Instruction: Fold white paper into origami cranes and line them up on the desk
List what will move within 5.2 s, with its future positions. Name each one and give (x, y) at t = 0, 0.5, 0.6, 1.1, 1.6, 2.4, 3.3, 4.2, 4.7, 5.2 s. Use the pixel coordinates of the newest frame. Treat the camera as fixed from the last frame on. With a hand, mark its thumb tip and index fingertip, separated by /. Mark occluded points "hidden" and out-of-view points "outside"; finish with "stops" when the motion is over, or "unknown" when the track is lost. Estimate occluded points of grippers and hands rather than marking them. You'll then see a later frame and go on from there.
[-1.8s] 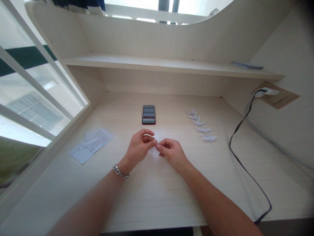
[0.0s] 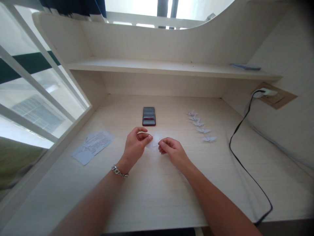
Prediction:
small white origami paper: (154, 144) (157, 144) (156, 144) (156, 143) (156, 145) (159, 149) (151, 140) (163, 153) (161, 155) (170, 142)
left hand: (154, 137)/(147, 132) (158, 141)/(154, 135) (159, 143)/(155, 136) (155, 138)/(155, 134) (158, 143)/(155, 135) (162, 145)/(160, 149) (151, 134)/(150, 137) (156, 152)/(158, 154) (158, 151)/(160, 152) (153, 147)/(154, 150)
right hand: (160, 144)/(159, 147) (160, 144)/(160, 148) (160, 145)/(160, 148) (161, 145)/(161, 150) (160, 147)/(160, 151) (162, 147)/(162, 151) (163, 146)/(163, 149) (165, 147)/(165, 150) (164, 149)/(163, 152) (173, 140)/(173, 142)

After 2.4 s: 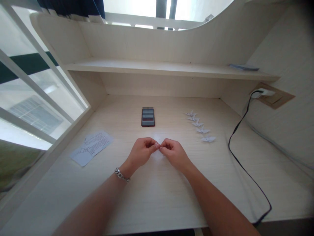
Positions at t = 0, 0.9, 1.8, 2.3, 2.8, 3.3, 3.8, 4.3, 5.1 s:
small white origami paper: (158, 149) (150, 141) (163, 154) (161, 156) (169, 143) (158, 146) (153, 142) (157, 140) (160, 144)
left hand: (161, 145)/(159, 149) (150, 135)/(149, 138) (156, 152)/(158, 155) (158, 151)/(159, 153) (153, 148)/(154, 150) (157, 142)/(157, 144) (152, 137)/(150, 141) (160, 144)/(157, 138) (162, 146)/(162, 144)
right hand: (161, 148)/(162, 152) (163, 147)/(163, 149) (165, 148)/(164, 150) (164, 150)/(162, 152) (172, 140)/(172, 142) (162, 146)/(161, 147) (163, 148)/(162, 150) (161, 143)/(161, 147) (163, 145)/(164, 143)

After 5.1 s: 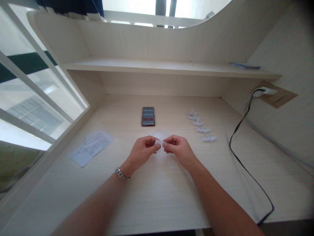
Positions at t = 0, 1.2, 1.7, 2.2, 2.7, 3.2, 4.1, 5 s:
small white origami paper: (160, 144) (161, 147) (161, 147) (161, 151) (161, 151) (158, 148) (158, 145) (156, 147)
left hand: (162, 146)/(162, 144) (160, 146)/(162, 146) (160, 145)/(162, 146) (163, 149)/(164, 149) (162, 148)/(162, 148) (158, 144)/(160, 142) (159, 149)/(160, 140) (155, 143)/(158, 141)

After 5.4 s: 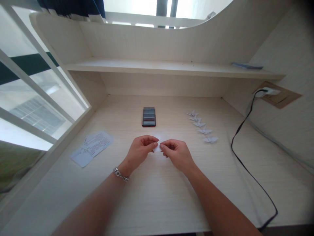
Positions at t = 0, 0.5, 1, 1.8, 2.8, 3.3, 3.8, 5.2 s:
left hand: (159, 144)/(159, 141) (158, 145)/(158, 139) (159, 144)/(160, 139) (159, 143)/(158, 147) (159, 143)/(158, 149) (158, 142)/(159, 148) (159, 144)/(157, 149) (159, 144)/(159, 147)
right hand: (162, 146)/(160, 147) (162, 145)/(162, 150) (162, 145)/(161, 151) (161, 146)/(162, 151) (161, 147)/(161, 154) (160, 148)/(161, 153) (160, 146)/(160, 152) (162, 145)/(161, 148)

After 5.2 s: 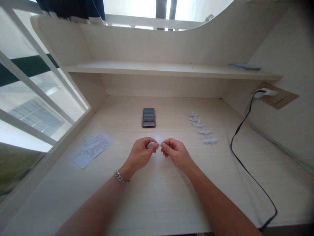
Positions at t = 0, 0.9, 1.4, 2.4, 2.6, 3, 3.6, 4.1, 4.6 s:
small white origami paper: (156, 146) (157, 149) (156, 150) (158, 158) (159, 159) (169, 149) (166, 154) (164, 152) (164, 151)
left hand: (159, 145)/(159, 148) (160, 149)/(160, 153) (159, 149)/(159, 153) (159, 153)/(161, 155) (159, 154)/(162, 156) (156, 155)/(157, 157) (158, 155)/(160, 158) (164, 152)/(164, 154) (163, 151)/(163, 153)
right hand: (163, 145)/(162, 149) (164, 152)/(164, 154) (163, 151)/(162, 153) (163, 152)/(163, 155) (165, 152)/(164, 154) (174, 146)/(174, 148) (172, 148)/(172, 150) (167, 148)/(166, 151) (166, 147)/(166, 150)

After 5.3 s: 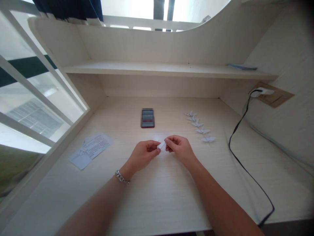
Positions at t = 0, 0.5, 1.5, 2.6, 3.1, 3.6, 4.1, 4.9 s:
left hand: (161, 152)/(164, 146) (158, 145)/(160, 151) (160, 144)/(160, 146) (157, 142)/(159, 143) (160, 150)/(160, 145) (162, 153)/(163, 139) (161, 149)/(161, 144) (158, 150)/(160, 144)
right hand: (166, 140)/(165, 143) (159, 150)/(163, 144) (162, 143)/(161, 141) (163, 143)/(161, 143) (161, 145)/(160, 141) (165, 143)/(164, 141) stops

